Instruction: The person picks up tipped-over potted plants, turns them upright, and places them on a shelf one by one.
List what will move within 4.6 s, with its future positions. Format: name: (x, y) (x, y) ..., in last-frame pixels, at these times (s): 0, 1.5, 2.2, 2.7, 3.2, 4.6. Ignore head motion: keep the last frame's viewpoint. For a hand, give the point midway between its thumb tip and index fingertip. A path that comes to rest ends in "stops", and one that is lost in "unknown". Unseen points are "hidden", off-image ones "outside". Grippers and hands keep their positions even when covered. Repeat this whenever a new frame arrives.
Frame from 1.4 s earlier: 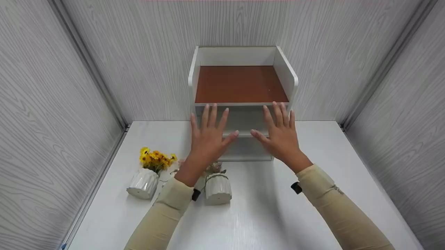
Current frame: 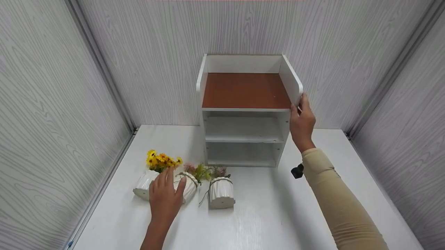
white pot with yellow sunflowers: (152, 176) (155, 175) (155, 175) (154, 175) (147, 178) (139, 186)
left hand: (176, 170) (145, 177) (145, 180) (143, 181) (137, 186) (135, 193)

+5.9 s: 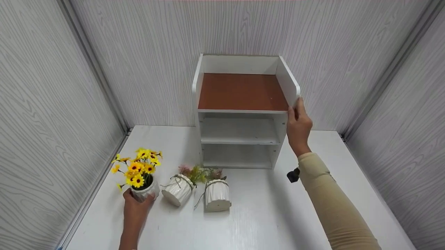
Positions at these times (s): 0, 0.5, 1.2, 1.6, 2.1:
white pot with yellow sunflowers: (142, 183) (142, 182) (143, 180) (143, 179) (140, 170)
left hand: (139, 187) (141, 182) (143, 177) (141, 177) (139, 166)

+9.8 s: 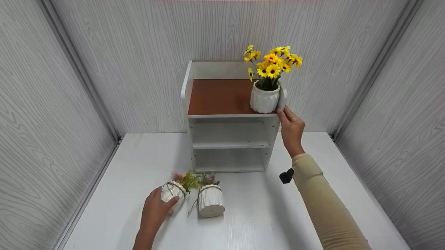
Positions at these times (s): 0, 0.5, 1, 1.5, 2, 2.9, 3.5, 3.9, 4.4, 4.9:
white pot with pink and yellow flowers: (175, 191) (176, 191) (174, 191) (165, 195) (165, 195) (173, 187) stops
left hand: (167, 188) (167, 190) (165, 190) (157, 198) (160, 200) (167, 191) (168, 193) (162, 194) (170, 188) (171, 188)

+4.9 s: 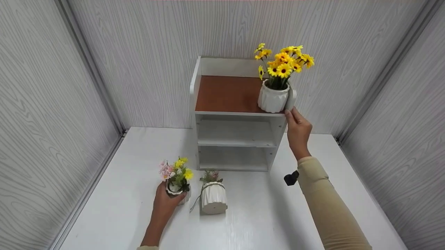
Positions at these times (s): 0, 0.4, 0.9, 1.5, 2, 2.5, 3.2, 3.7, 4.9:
white pot with pink and yellow flowers: (177, 185) (176, 182) (185, 166) (206, 143) (216, 124) (225, 105) (234, 93) (237, 87) (245, 85)
left hand: (174, 183) (174, 179) (183, 164) (202, 140) (212, 122) (221, 102) (231, 90) (234, 85) (241, 80)

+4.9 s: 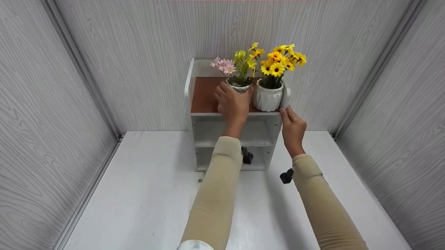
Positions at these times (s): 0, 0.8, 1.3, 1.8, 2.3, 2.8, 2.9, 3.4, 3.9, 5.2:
white pot with small reddish plant: (216, 193) (216, 193) (216, 193) (216, 193) (216, 193) (214, 193) (214, 193) (214, 189) (216, 187) (215, 184)
left hand: (235, 81) (235, 81) (228, 88) (211, 124) (207, 163) (210, 185) (210, 187) (210, 184) (209, 181) (205, 181)

